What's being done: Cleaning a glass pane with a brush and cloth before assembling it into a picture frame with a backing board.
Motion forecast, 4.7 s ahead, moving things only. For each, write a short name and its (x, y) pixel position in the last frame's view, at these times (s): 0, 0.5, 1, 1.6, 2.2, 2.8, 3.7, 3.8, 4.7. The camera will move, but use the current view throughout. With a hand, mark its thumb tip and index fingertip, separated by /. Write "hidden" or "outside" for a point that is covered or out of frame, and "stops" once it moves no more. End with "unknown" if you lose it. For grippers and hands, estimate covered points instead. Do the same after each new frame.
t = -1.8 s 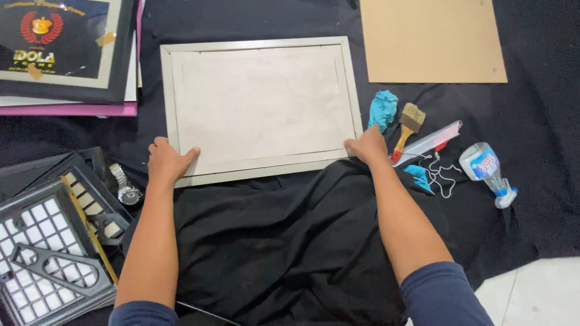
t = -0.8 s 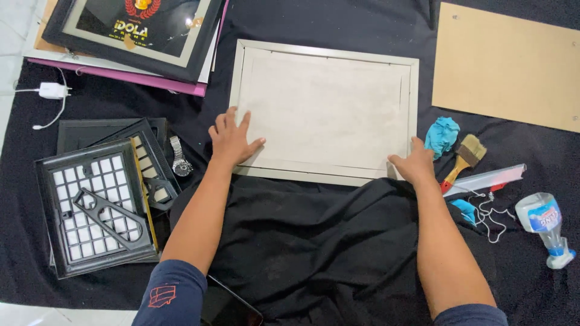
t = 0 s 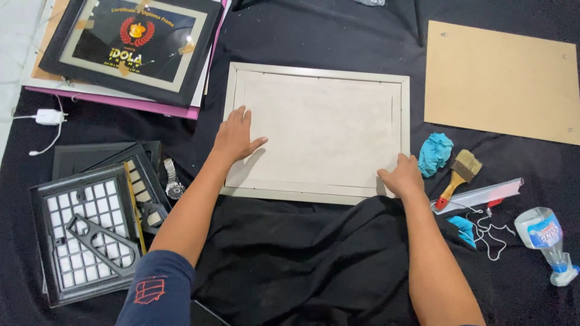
brown backing board: (504, 81) (504, 81) (504, 81) (504, 81) (504, 81) (512, 74) (395, 89) (341, 109) (322, 136)
crumpled turquoise cloth: (435, 153) (435, 153) (435, 153) (435, 153) (456, 160) (447, 163) stops
left hand: (267, 138)/(248, 113) (273, 108)/(249, 84) (273, 101)/(253, 79) (334, 103)/(318, 80) (441, 100)/(418, 110) (458, 103)/(450, 107) (229, 114)/(258, 98) (181, 158)/(212, 141) (226, 176)/(226, 151)
right hand: (381, 172)/(401, 156) (374, 171)/(390, 157) (371, 167)/(388, 157) (382, 157)/(402, 144) (425, 144)/(457, 133) (454, 130)/(466, 126) (552, 133)/(493, 99) (571, 141)/(504, 104) (409, 146)/(418, 131)

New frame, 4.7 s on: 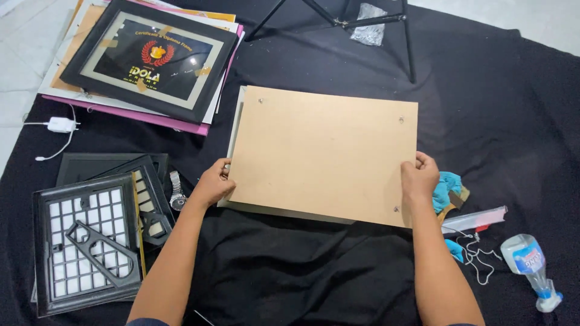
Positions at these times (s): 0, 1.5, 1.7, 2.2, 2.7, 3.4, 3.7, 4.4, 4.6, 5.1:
brown backing board: (324, 154) (316, 152) stops
left hand: (232, 186)/(234, 163) (237, 177)/(233, 165) (237, 177)/(232, 164) (238, 175)/(232, 165) (237, 178)/(233, 164) (245, 202)/(231, 162) (245, 201)/(232, 162) (242, 195)/(231, 163) (243, 191)/(232, 161) (242, 199)/(232, 163)
right hand: (405, 166)/(413, 154) (384, 169)/(395, 155) (388, 169)/(397, 155) (388, 169)/(396, 154) (390, 173)/(390, 156) (382, 234)/(389, 228) (386, 236)/(390, 235) (390, 206)/(399, 203) (388, 209)/(399, 204) (391, 198)/(401, 197)

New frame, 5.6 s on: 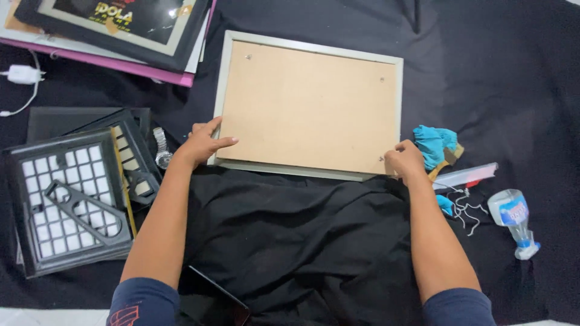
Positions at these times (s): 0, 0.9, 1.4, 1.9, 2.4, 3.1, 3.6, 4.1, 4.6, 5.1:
brown backing board: (310, 106) (310, 108) (309, 109) (309, 107) (312, 114) (311, 111) (309, 110) (306, 114) (299, 122) (305, 121)
left hand: (237, 143)/(219, 121) (233, 134)/(216, 122) (234, 138)/(220, 125) (233, 138)/(221, 124) (232, 131)/(221, 127) (233, 129)/(221, 124) (232, 129)/(220, 122) (227, 123)/(217, 117) (222, 122)/(206, 120) (233, 125)/(212, 122)

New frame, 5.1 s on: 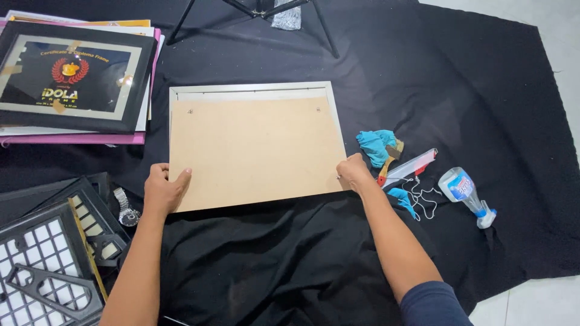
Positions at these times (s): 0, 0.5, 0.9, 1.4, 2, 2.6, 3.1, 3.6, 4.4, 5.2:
left hand: (188, 170)/(169, 171) (192, 172)/(173, 171) (188, 172)/(174, 168) (195, 179)/(179, 167) (188, 170)/(173, 165) (193, 172)/(176, 164) (191, 169)/(175, 161) (188, 171)/(177, 166) (190, 171)/(177, 164) (180, 169)/(174, 163)
right hand: (339, 174)/(349, 162) (337, 176)/(345, 164) (331, 178)/(345, 165) (334, 178)/(350, 161) (333, 172)/(343, 163) (333, 171)/(347, 162) (336, 171)/(348, 160) (340, 173)/(349, 162) (335, 170)/(346, 160) (345, 161)/(350, 157)

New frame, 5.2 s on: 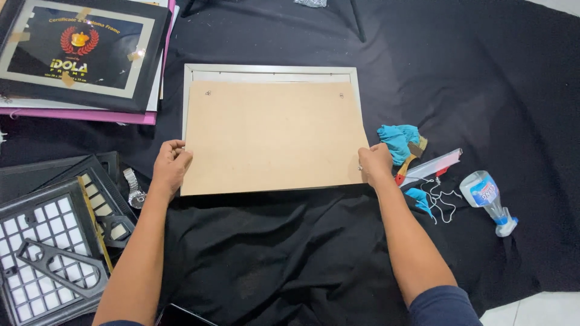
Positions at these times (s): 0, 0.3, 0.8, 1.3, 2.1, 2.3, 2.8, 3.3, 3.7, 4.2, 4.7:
brown backing board: (273, 136) (273, 128) (274, 127) (275, 126) (275, 123) (275, 124) (274, 123) (270, 120) stops
left hand: (191, 153)/(185, 146) (191, 152)/(184, 139) (204, 161)/(188, 143) (204, 168)/(191, 146) (199, 170)/(187, 157) (210, 186)/(189, 166) (211, 186)/(190, 167) (208, 177)/(186, 162) (211, 182)/(186, 161) (208, 182)/(186, 163) (196, 182)/(187, 159)
right hand: (364, 156)/(370, 153) (361, 154)/(367, 149) (354, 155)/(361, 145) (354, 163)/(363, 156) (354, 178)/(361, 168) (348, 178)/(364, 166) (355, 175)/(363, 168) (358, 173)/(358, 173) (356, 183)/(366, 183) (351, 170)/(366, 158) (349, 169)/(369, 158)

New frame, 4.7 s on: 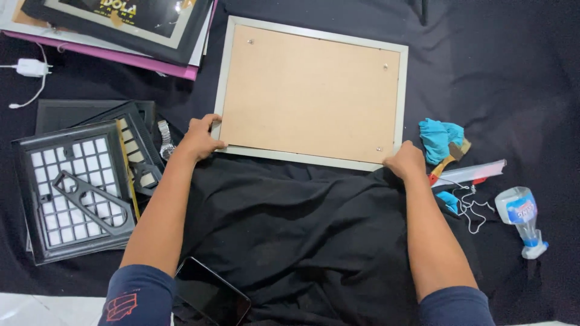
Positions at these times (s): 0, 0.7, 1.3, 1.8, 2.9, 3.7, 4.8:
brown backing board: (312, 93) (319, 99) (316, 100) (312, 100) (302, 101) (293, 99) (298, 97)
left hand: (225, 145)/(220, 120) (245, 163)/(230, 135) (245, 142)/(236, 118) (236, 128)/(235, 108) (225, 110)/(221, 103) (237, 88)/(224, 92) (237, 101)/(226, 100)
right hand: (382, 159)/(404, 152) (392, 159)/(414, 152) (326, 163)/(338, 138) (324, 161)/(338, 139) (223, 144)/(254, 115) stops

